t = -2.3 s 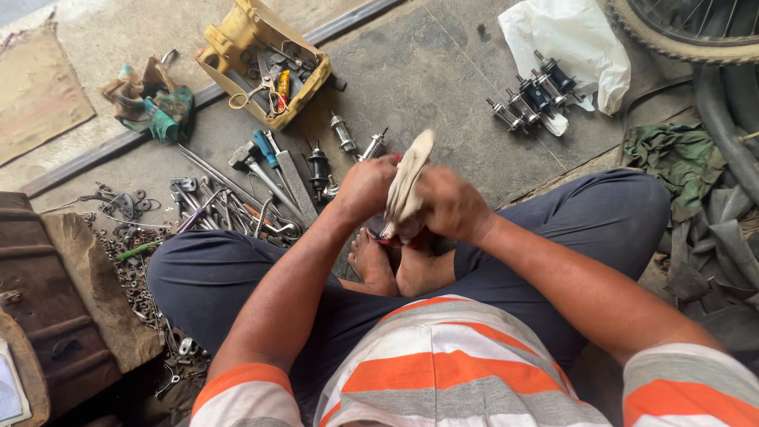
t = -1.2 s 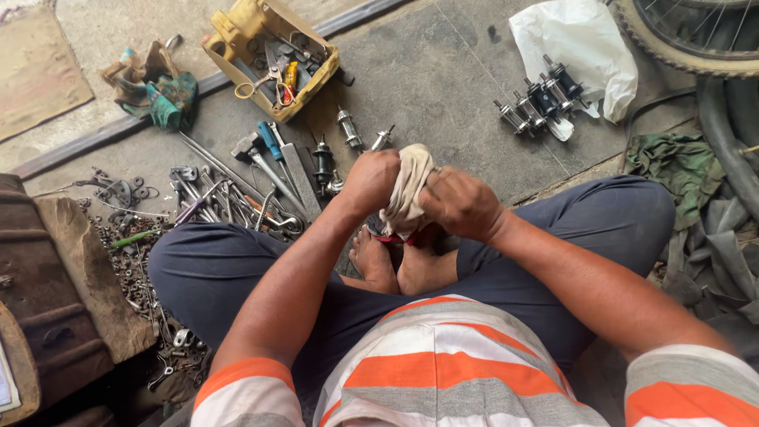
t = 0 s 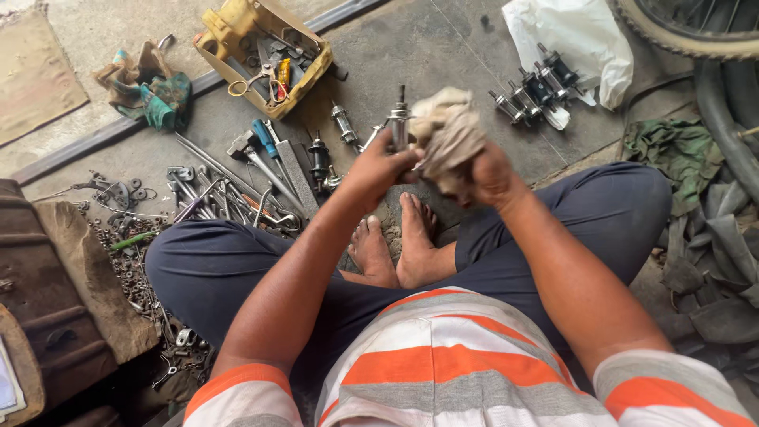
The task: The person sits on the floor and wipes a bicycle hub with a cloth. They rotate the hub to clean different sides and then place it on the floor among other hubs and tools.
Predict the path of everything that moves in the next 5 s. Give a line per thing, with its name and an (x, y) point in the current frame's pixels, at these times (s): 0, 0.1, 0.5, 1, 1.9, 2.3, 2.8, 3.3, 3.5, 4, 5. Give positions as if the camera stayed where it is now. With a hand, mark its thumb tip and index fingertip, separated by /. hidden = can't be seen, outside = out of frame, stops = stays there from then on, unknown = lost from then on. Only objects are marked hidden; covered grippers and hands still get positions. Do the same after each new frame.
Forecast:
silver bicycle hub: (400, 128) (420, 140) (419, 159) (414, 175) hidden hidden hidden hidden hidden hidden hidden
beige cloth with red trim: (446, 140) (443, 158) (428, 182) (443, 154) (415, 156) (420, 179) (429, 195) (415, 179) (410, 175) (414, 195) (414, 136)
left hand: (422, 158)/(411, 137) (434, 179)/(417, 138) (403, 173)/(417, 133) (407, 190)/(395, 169) (405, 211)/(400, 200) (410, 208)/(408, 204) (405, 193)/(403, 188) (401, 191)/(393, 187) (409, 201)/(394, 192) (409, 199)/(400, 181) (400, 193)/(399, 179)
right hand: (458, 132)/(435, 128) (440, 146)/(422, 143) (431, 162)/(415, 166) (455, 155)/(448, 145) (417, 202)/(421, 186) (428, 215)/(435, 207) (431, 210)/(427, 201) (416, 191)/(424, 184) (418, 194)/(426, 182) (423, 178)/(427, 172) (409, 181)/(415, 173)

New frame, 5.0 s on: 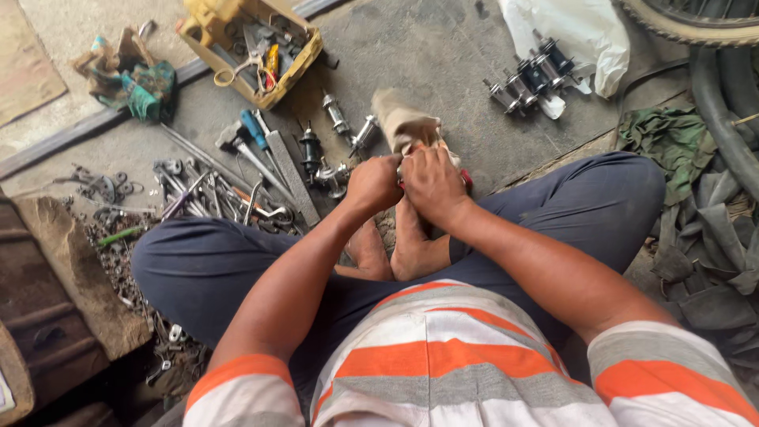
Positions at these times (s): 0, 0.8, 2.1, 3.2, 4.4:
beige cloth with red trim: (410, 128) (415, 154) (432, 166) (411, 164) (405, 164)
left hand: (396, 186)/(395, 172) (405, 196)/(402, 178) (397, 199)/(391, 189) (408, 200)/(403, 189) (408, 181)/(402, 163)
right hand: (406, 174)/(411, 166) (416, 177)/(418, 167) (405, 188)/(407, 180) (417, 183)/(417, 175) (411, 170)/(407, 150)

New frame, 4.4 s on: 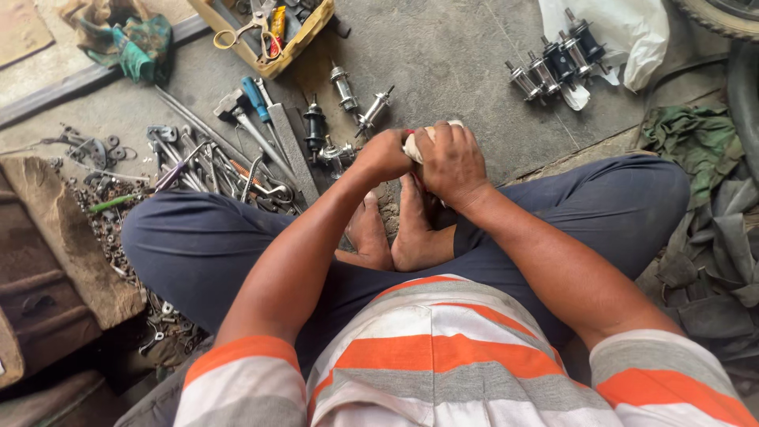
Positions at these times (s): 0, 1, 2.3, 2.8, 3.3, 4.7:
beige cloth with red trim: (417, 145) (428, 175) (431, 183) (462, 127) (413, 131) (405, 150)
left hand: (418, 163)/(414, 144) (410, 179)/(406, 160) (404, 161)/(407, 138) (373, 137)/(378, 121) (398, 149)/(403, 140) (402, 175)/(402, 162)
right hand: (423, 151)/(421, 130) (423, 169)/(425, 161) (422, 160)/(420, 161) (479, 110)/(468, 96) (403, 183)/(408, 160) (418, 195)/(413, 185)

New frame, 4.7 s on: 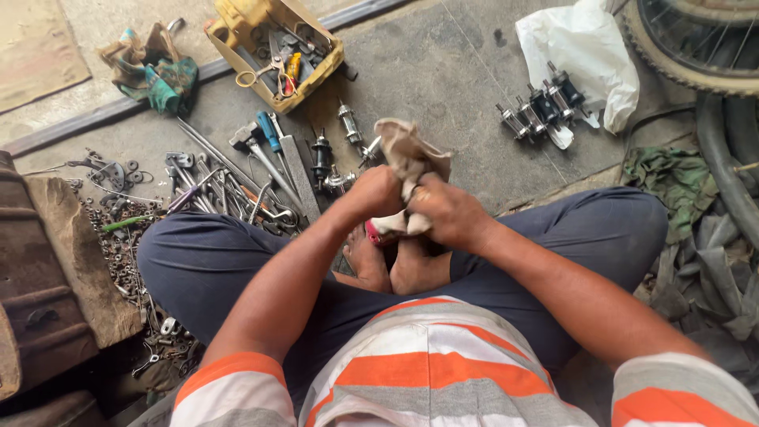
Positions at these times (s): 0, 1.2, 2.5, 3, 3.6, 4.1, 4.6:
silver bicycle hub: hidden hidden hidden hidden hidden (393, 140) (401, 170)
beige cloth with red trim: (408, 172) (410, 177) (420, 219) (424, 205) (424, 211) (430, 178) (429, 144)
left hand: (404, 197)/(404, 184) (413, 218)/(414, 200) (411, 225)/(421, 196) (417, 222)/(427, 188) (422, 226)/(430, 193) (382, 147)/(385, 126) (402, 182)/(407, 161)
right hand: (420, 215)/(415, 205) (426, 229)/(416, 224) (426, 237)/(419, 224) (434, 232)/(427, 226) (440, 239)/(428, 230) (487, 161)/(476, 136) (435, 186)/(425, 157)

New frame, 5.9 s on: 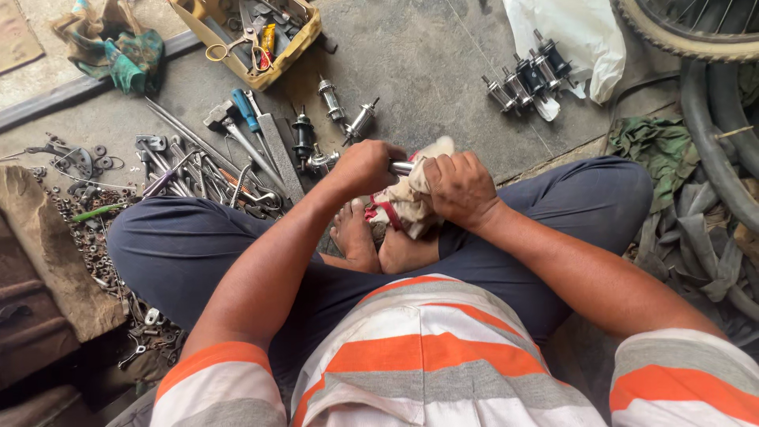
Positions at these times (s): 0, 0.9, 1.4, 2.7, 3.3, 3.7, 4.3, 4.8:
silver bicycle hub: (402, 168) (400, 141) (404, 158) (398, 180) (409, 163) (408, 195) (408, 167) (413, 170)
beige cloth with red trim: (412, 196) (437, 156) (421, 172) (415, 171) (418, 199) (415, 207) (411, 195) (422, 201)
left hand: (394, 179)/(407, 160) (393, 142)/(399, 133) (399, 167)/(410, 148) (395, 196)/(407, 174) (396, 162)/(410, 149) (402, 201)/(412, 183) (398, 171)/(400, 159) (401, 168)/(407, 163)
right hand: (424, 185)/(431, 165) (438, 161)/(446, 125) (428, 178)/(430, 156) (418, 196)/(423, 182) (430, 180)/(438, 170) (425, 215)/(426, 203) (431, 189)/(433, 175) (429, 185)/(435, 176)

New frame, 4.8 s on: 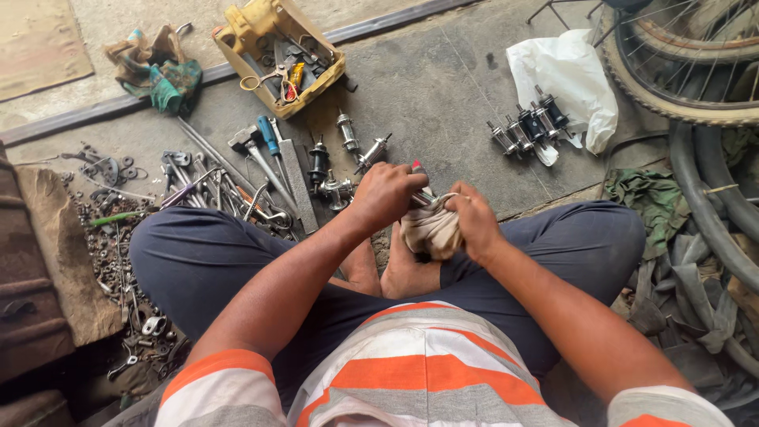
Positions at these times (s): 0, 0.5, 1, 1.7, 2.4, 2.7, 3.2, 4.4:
silver bicycle hub: (423, 196) (418, 204) (418, 196) (423, 188) (398, 156) (402, 152) (429, 162) (534, 113)
beige cloth with red trim: (431, 225) (421, 220) (423, 222) (428, 223) (441, 208) (445, 203) (459, 206) (459, 206)
left hand: (412, 194)/(418, 189) (410, 208)/(422, 196) (408, 201)/(421, 172) (411, 190)/(417, 182) (394, 153)/(396, 150) (411, 158)/(405, 145) (450, 188)/(439, 190) (450, 167)/(449, 159)
right hand: (438, 210)/(444, 203) (439, 222)/(442, 212) (440, 217)/(438, 210) (443, 204)/(444, 197) (471, 188)/(468, 188) (463, 186)/(463, 157) (439, 168)/(442, 143) (529, 128)/(547, 94)

